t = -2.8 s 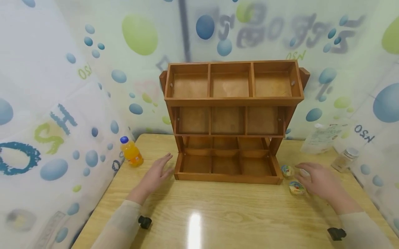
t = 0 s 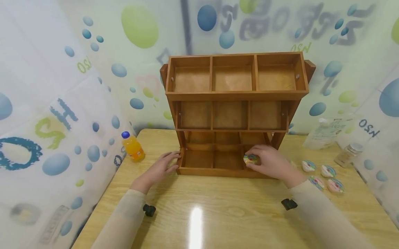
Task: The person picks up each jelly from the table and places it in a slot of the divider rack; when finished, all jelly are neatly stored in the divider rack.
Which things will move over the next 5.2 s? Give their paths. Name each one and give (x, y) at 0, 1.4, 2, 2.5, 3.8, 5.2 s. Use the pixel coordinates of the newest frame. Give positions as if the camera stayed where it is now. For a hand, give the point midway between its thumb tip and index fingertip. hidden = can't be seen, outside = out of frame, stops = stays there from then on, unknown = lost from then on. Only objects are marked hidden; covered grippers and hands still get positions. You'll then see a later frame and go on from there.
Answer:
yellow jelly cup: (251, 160) (199, 151) (194, 152) stops
right hand: (243, 161) (192, 154) (188, 155) (188, 156) (237, 165) (307, 179)

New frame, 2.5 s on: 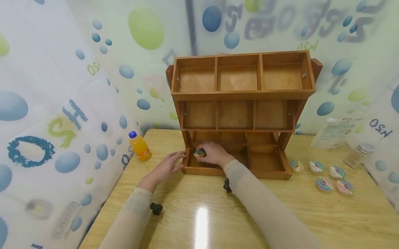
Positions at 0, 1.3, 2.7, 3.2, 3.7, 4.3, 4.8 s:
pink jelly cup with blue lid: (324, 184) (324, 184) (324, 184) (325, 184) (324, 184) (319, 182) (298, 171)
right hand: (193, 156) (243, 165) (315, 180) (320, 185) (319, 186) (313, 182) (294, 174)

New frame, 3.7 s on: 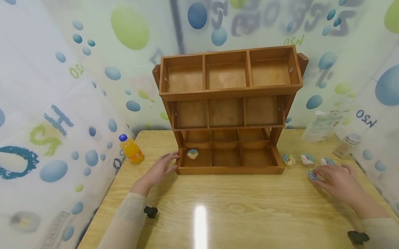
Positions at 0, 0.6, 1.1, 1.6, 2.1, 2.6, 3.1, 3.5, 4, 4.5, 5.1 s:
pink jelly cup with blue lid: (315, 176) (311, 175) (290, 165) (261, 162) (239, 158) (216, 156) (205, 158) stops
right hand: (311, 178) (305, 175) (286, 169) (256, 164) (234, 161) (211, 158) (200, 159) (199, 161) (198, 162) (202, 157) (230, 161)

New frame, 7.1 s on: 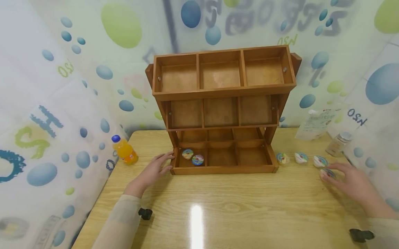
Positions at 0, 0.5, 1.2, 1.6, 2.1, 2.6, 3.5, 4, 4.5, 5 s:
pink jelly cup: (328, 175) (328, 176) (325, 174) (309, 168) (284, 161) (260, 159) (231, 154) (219, 153) (216, 153) (215, 153)
right hand: (320, 171) (319, 174) (316, 174) (301, 168) (277, 162) (254, 160) (225, 156) (212, 155) (209, 155) (212, 154)

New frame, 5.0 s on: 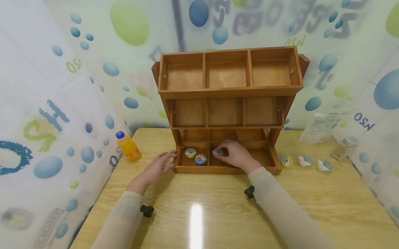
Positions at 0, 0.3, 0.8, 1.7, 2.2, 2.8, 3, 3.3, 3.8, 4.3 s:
yellow jelly cup: (286, 160) (286, 160) (286, 160) (286, 160) (286, 161) (289, 159) (291, 156) (281, 154) (256, 154) (235, 152)
right hand: (215, 154) (224, 153) (247, 152) (279, 156) (281, 160) (283, 158) (283, 156) (276, 154) (251, 156) (230, 154)

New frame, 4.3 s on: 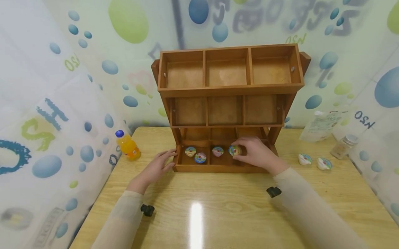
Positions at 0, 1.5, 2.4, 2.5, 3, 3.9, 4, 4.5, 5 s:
white jelly cup: (305, 160) (305, 160) (305, 160) (305, 160) (305, 159) (306, 159) (306, 159) (305, 159) (296, 156)
right hand: (230, 153) (226, 157) (255, 153) (259, 153) (280, 153) (297, 157) (297, 157) (297, 158) (287, 156)

